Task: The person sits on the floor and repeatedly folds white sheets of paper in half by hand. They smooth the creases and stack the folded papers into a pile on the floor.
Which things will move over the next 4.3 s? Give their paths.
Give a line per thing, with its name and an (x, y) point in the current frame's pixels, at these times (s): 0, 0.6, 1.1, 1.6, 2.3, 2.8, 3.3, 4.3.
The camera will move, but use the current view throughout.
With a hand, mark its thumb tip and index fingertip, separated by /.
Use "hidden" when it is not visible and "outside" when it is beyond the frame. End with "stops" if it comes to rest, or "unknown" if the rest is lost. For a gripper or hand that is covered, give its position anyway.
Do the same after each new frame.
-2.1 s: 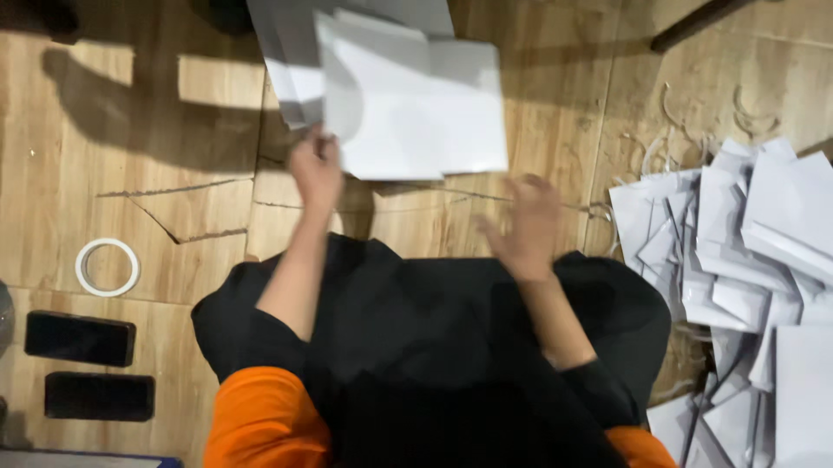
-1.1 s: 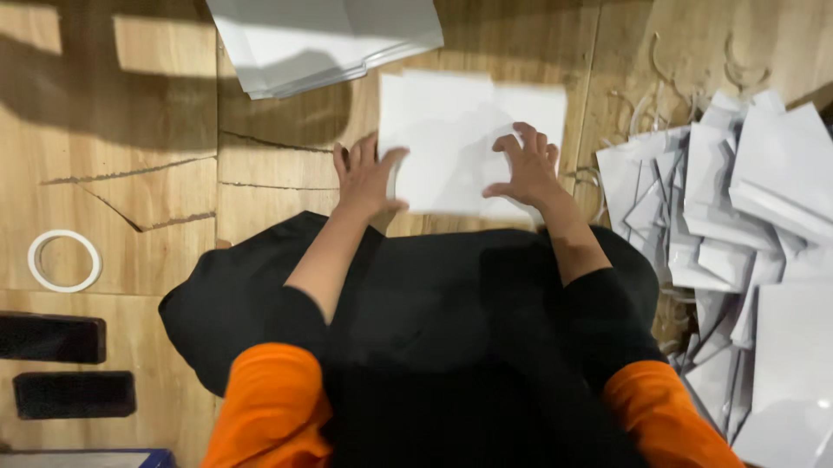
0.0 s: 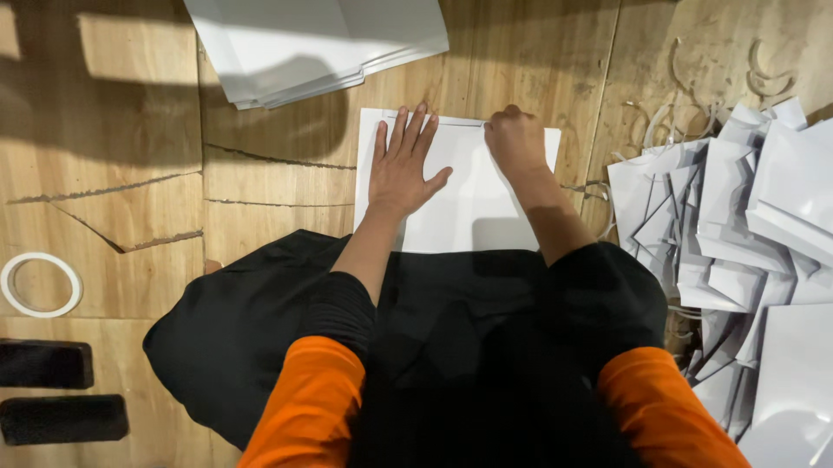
white paper envelope sheet: (456, 185) (455, 183) (447, 161) (438, 151) stops
left hand: (454, 168)/(435, 119) (452, 167)/(435, 116) (442, 142)/(417, 90) (457, 234)/(445, 179) (446, 217)/(439, 179) (445, 217)/(440, 180) (444, 213)/(438, 183) (441, 185)/(426, 115)
right hand: (496, 126)/(500, 134) (518, 95)/(529, 110) (597, 98)/(588, 94) (481, 218)/(482, 210) (465, 214)/(465, 213) (470, 219)/(473, 213) (487, 203)/(488, 207) (497, 162)/(519, 154)

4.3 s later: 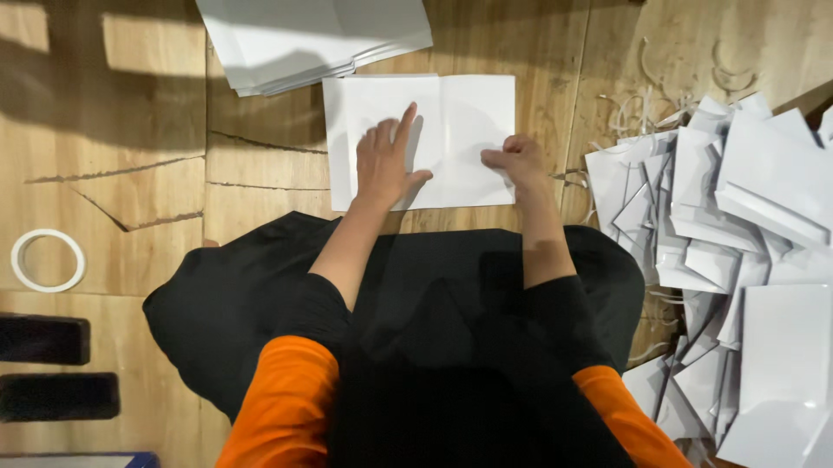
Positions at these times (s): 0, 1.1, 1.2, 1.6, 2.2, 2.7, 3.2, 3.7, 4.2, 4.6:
white paper envelope sheet: (420, 142) (394, 182) (408, 194) (426, 434) outside outside outside outside outside outside
left hand: (427, 172)/(411, 105) (419, 187)/(404, 114) (429, 182)/(415, 105) outside/(470, 412) outside outside outside outside outside/(474, 467) outside/(445, 426)
right hand: (480, 154)/(501, 148) (464, 189)/(472, 174) (488, 208)/(492, 198) (636, 449)/(763, 365) outside outside outside outside outside (644, 451)/(630, 421)

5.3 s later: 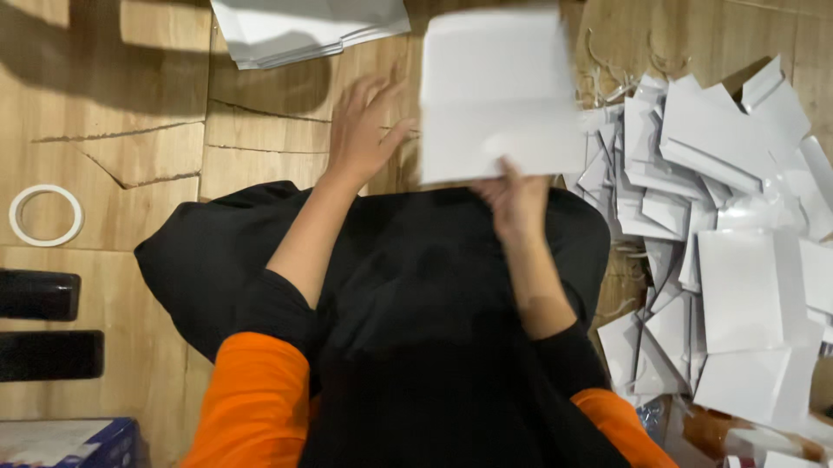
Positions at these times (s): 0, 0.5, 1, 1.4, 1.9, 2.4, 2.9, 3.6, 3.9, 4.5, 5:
white paper envelope sheet: (498, 97) (419, 134) (415, 136) (418, 138) (425, 105) (422, 98) (423, 98) (424, 98) (429, 106) (413, 112) (414, 114)
left hand: (412, 119)/(405, 77) (365, 113)/(355, 90) (361, 137)/(365, 125) (358, 144)/(360, 145) (361, 139)/(357, 136) (366, 137)/(357, 133) (367, 134)/(360, 101) (358, 127)/(362, 69) (365, 133)/(351, 55) (453, 135)/(449, 103) (457, 143)/(462, 121)
right hand: (502, 158)/(524, 139) (486, 130)/(495, 116) (471, 146)/(467, 136) (468, 148)/(472, 151) (467, 148)/(479, 153) (413, 136)/(473, 103) (391, 137)/(412, 103) (357, 75)/(402, 73) (380, 65)/(420, 60) (468, 142)/(474, 132) (471, 94)/(489, 97)

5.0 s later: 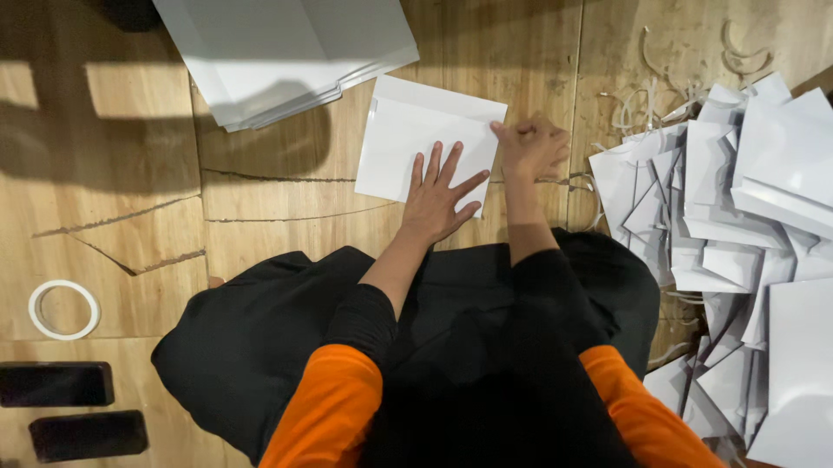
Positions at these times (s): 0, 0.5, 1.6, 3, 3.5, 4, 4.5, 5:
white paper envelope sheet: (429, 146) (431, 144) (792, 191) stops
white paper envelope sheet: (286, 45) (286, 45) (286, 45) (352, 100) (442, 151) (444, 162) (448, 183) (441, 191)
left hand: (482, 204)/(487, 173) (471, 195)/(474, 174) (226, 93)/(165, 86) (272, 154)/(277, 129) (412, 221)/(411, 214) (407, 255)/(396, 182) (430, 164)/(402, 110) (426, 165)/(408, 130)
right hand: (496, 130)/(518, 133) (493, 140)/(527, 139) (658, 185)/(645, 182) (395, 202)/(387, 167) (415, 218)/(423, 215) (458, 198)/(479, 139) (416, 147)/(418, 124) (489, 129)/(495, 125)

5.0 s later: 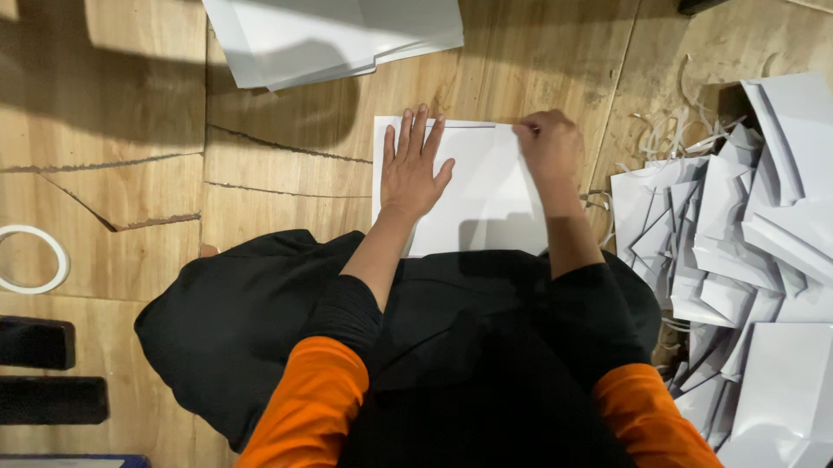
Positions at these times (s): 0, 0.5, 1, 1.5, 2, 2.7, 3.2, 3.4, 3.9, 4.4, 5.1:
white paper envelope sheet: (462, 187) (471, 189) (471, 186) (466, 185) (459, 155) (458, 150) (459, 150) (463, 146) (460, 147) (462, 147) (583, 153)
left hand: (454, 159)/(440, 119) (453, 159)/(441, 120) (453, 157)/(442, 118) (453, 159)/(441, 118) (443, 123)/(429, 78) (438, 119)/(427, 72) (467, 186)/(455, 139) (475, 227)/(464, 179) (469, 220)/(461, 181) (467, 214)/(463, 190) (474, 221)/(469, 212)
right hand: (516, 131)/(523, 127) (511, 121)/(512, 130) (510, 121)/(514, 131) (539, 107)/(530, 101) (620, 109)/(599, 107) (507, 96)/(514, 70) (620, 161)/(640, 150) (485, 220)/(489, 210) (482, 219)/(482, 218) (489, 226)/(492, 216) (641, 211)/(675, 192)

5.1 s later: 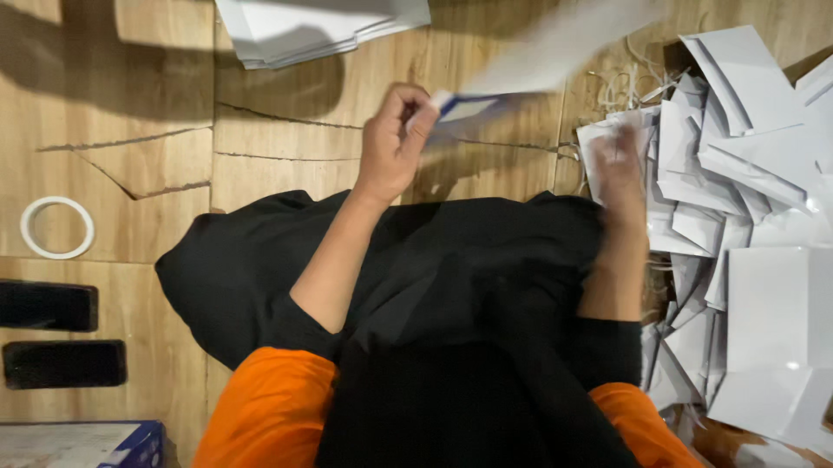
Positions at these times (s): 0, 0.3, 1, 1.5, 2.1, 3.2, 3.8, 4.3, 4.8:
white paper envelope sheet: (527, 72) (522, 59) (454, 125) (454, 92) (449, 100) (451, 104) (453, 108) (458, 107) (431, 112)
left hand: (432, 109)/(430, 109) (412, 85)/(404, 77) (388, 149)/(396, 142) (398, 137)/(386, 136) (403, 154)/(386, 135) (400, 159)/(400, 88) (399, 157)/(398, 86) (407, 160)/(397, 79) (480, 151)/(477, 121)
right hand: (596, 141)/(627, 126) (585, 106)/(599, 129) (506, 171)/(508, 149) (496, 148)/(523, 136) (496, 154)/(553, 101) (400, 121)/(422, 98) (394, 104)/(423, 82) (547, 111)/(537, 126) (488, 150)/(498, 135)

